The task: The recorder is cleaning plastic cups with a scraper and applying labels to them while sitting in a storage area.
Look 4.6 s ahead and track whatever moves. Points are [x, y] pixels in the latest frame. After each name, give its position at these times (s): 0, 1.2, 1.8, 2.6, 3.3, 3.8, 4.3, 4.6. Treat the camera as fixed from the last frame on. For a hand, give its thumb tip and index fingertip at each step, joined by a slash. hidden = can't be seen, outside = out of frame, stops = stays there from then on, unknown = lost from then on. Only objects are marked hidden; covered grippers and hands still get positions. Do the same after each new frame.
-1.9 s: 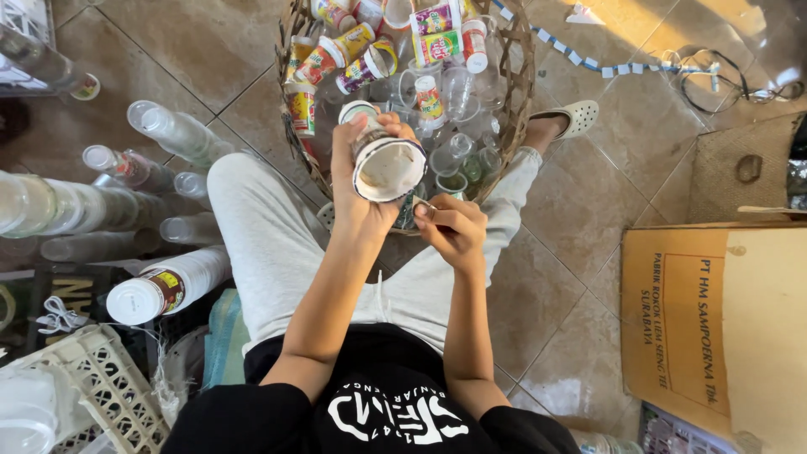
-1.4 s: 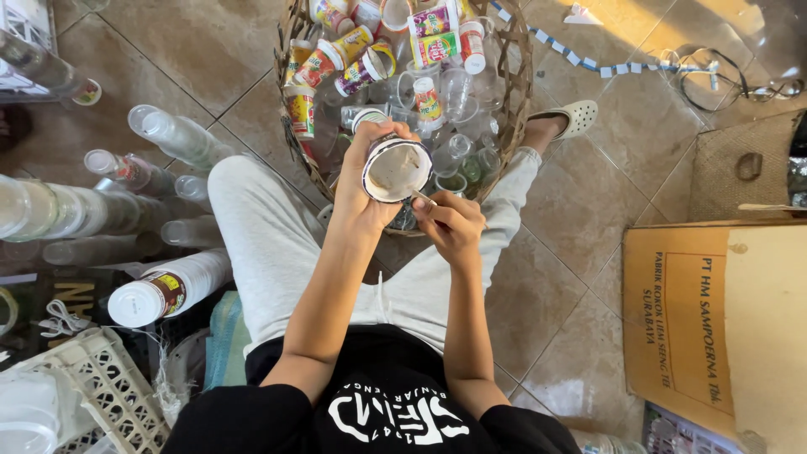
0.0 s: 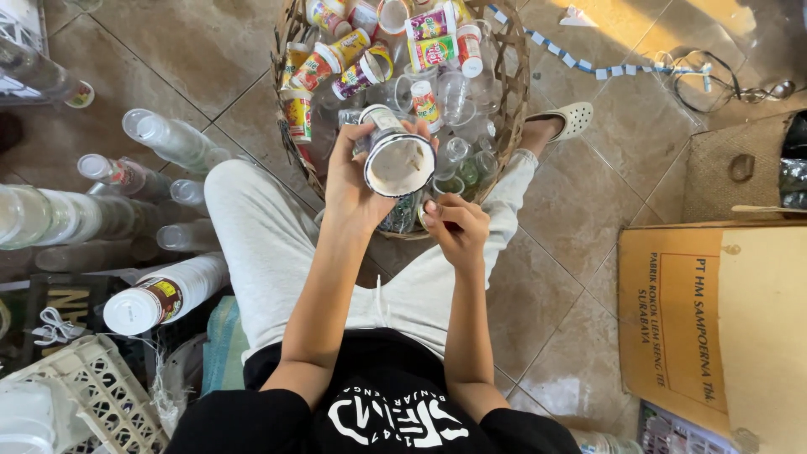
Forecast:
purple and white printed plastic cup: [395, 153] [384, 164] [388, 171] [409, 175] [395, 157] [404, 169] [408, 169] [420, 179]
small metal scraper: [431, 207] [413, 209] [447, 190] [488, 189] [422, 210] [472, 186] [441, 208] [488, 196]
left hand: [378, 122]/[399, 126] [366, 127]/[364, 114] [372, 131]/[368, 133] [400, 138]/[392, 142] [384, 123]/[389, 114] [398, 131]/[398, 130] [400, 132]/[402, 134] [414, 140]/[416, 142]
right hand: [424, 211]/[427, 216] [404, 220]/[406, 219] [438, 200]/[438, 202] [478, 191]/[475, 189] [409, 217]/[412, 217] [460, 186]/[459, 186] [432, 217]/[434, 216] [472, 194]/[476, 203]

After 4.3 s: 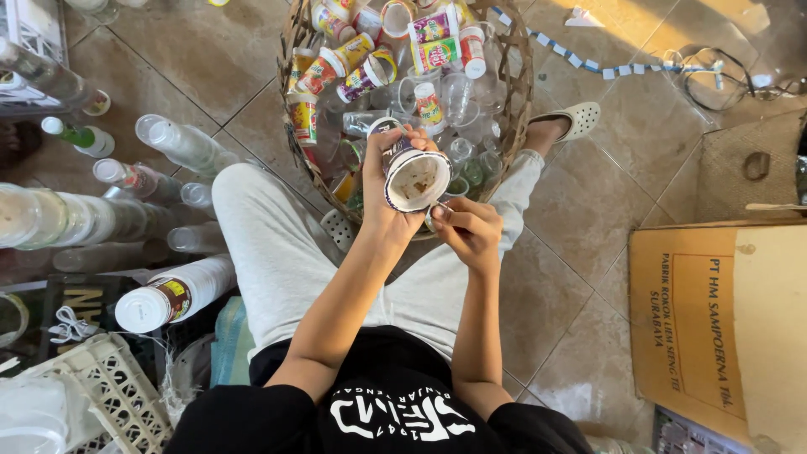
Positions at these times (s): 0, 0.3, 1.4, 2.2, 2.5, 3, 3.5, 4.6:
purple and white printed plastic cup: [410, 169] [421, 178] [436, 190] [408, 158] stops
small metal scraper: [444, 208] [490, 195] [486, 195] [434, 218] stops
left hand: [401, 133]/[403, 134] [415, 140]/[417, 142] [435, 153]/[435, 157] [392, 124]/[411, 115] [382, 126]/[401, 116] [390, 127]/[408, 117] [385, 125]/[406, 114] [378, 127]/[402, 118]
right hand: [434, 216]/[436, 216] [475, 194]/[478, 203] [469, 204]/[475, 210] [437, 227]/[439, 206] [426, 232]/[430, 206] [430, 230]/[435, 199] [433, 226]/[435, 204] [427, 228]/[431, 205]

